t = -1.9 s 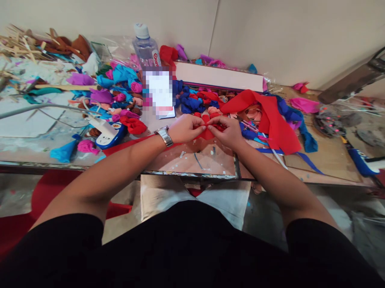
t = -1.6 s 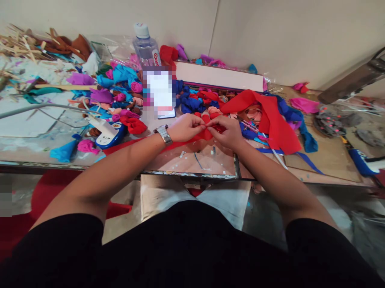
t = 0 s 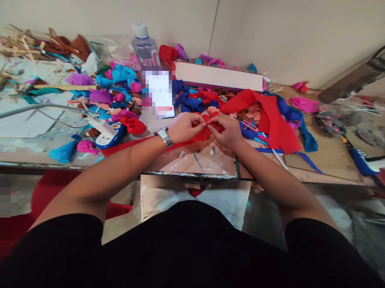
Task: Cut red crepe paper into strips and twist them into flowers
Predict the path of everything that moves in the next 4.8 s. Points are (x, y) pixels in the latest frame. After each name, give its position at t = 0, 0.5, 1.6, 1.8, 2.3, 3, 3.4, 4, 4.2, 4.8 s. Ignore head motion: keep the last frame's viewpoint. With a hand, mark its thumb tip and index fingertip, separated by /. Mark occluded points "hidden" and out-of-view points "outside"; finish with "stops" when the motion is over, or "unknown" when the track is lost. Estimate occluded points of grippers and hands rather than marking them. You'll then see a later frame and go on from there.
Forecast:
left hand: (206, 125)/(203, 130) (207, 126)/(205, 127) (205, 124)/(201, 131) (206, 124)/(201, 131) (207, 127)/(205, 128) (207, 128)/(203, 130) (204, 130)/(201, 133) (205, 131)/(198, 136) (202, 131)/(201, 135) (206, 127)/(197, 133)

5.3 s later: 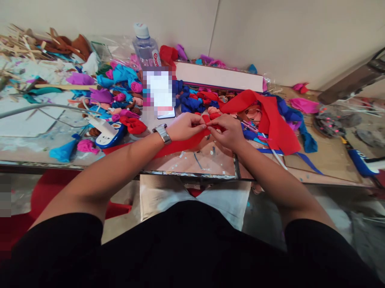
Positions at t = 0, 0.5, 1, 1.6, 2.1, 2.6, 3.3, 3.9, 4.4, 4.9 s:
left hand: (207, 127)/(203, 132) (207, 127)/(203, 131) (207, 129)/(204, 131) (205, 128)/(201, 132) (204, 129)/(201, 132) (204, 131)/(199, 134) (205, 132)/(199, 135) (203, 128)/(200, 132) (203, 130)/(200, 134) (197, 130)/(202, 133)

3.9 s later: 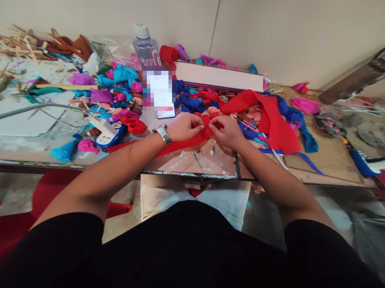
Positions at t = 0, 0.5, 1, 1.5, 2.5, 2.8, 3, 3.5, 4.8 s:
left hand: (203, 128)/(200, 132) (203, 130)/(200, 134) (197, 130)/(202, 133) (205, 128)/(200, 133) (194, 125)/(198, 128) (194, 124)/(199, 124) (200, 123)/(199, 128) (205, 128)/(200, 132) (205, 128)/(198, 133)

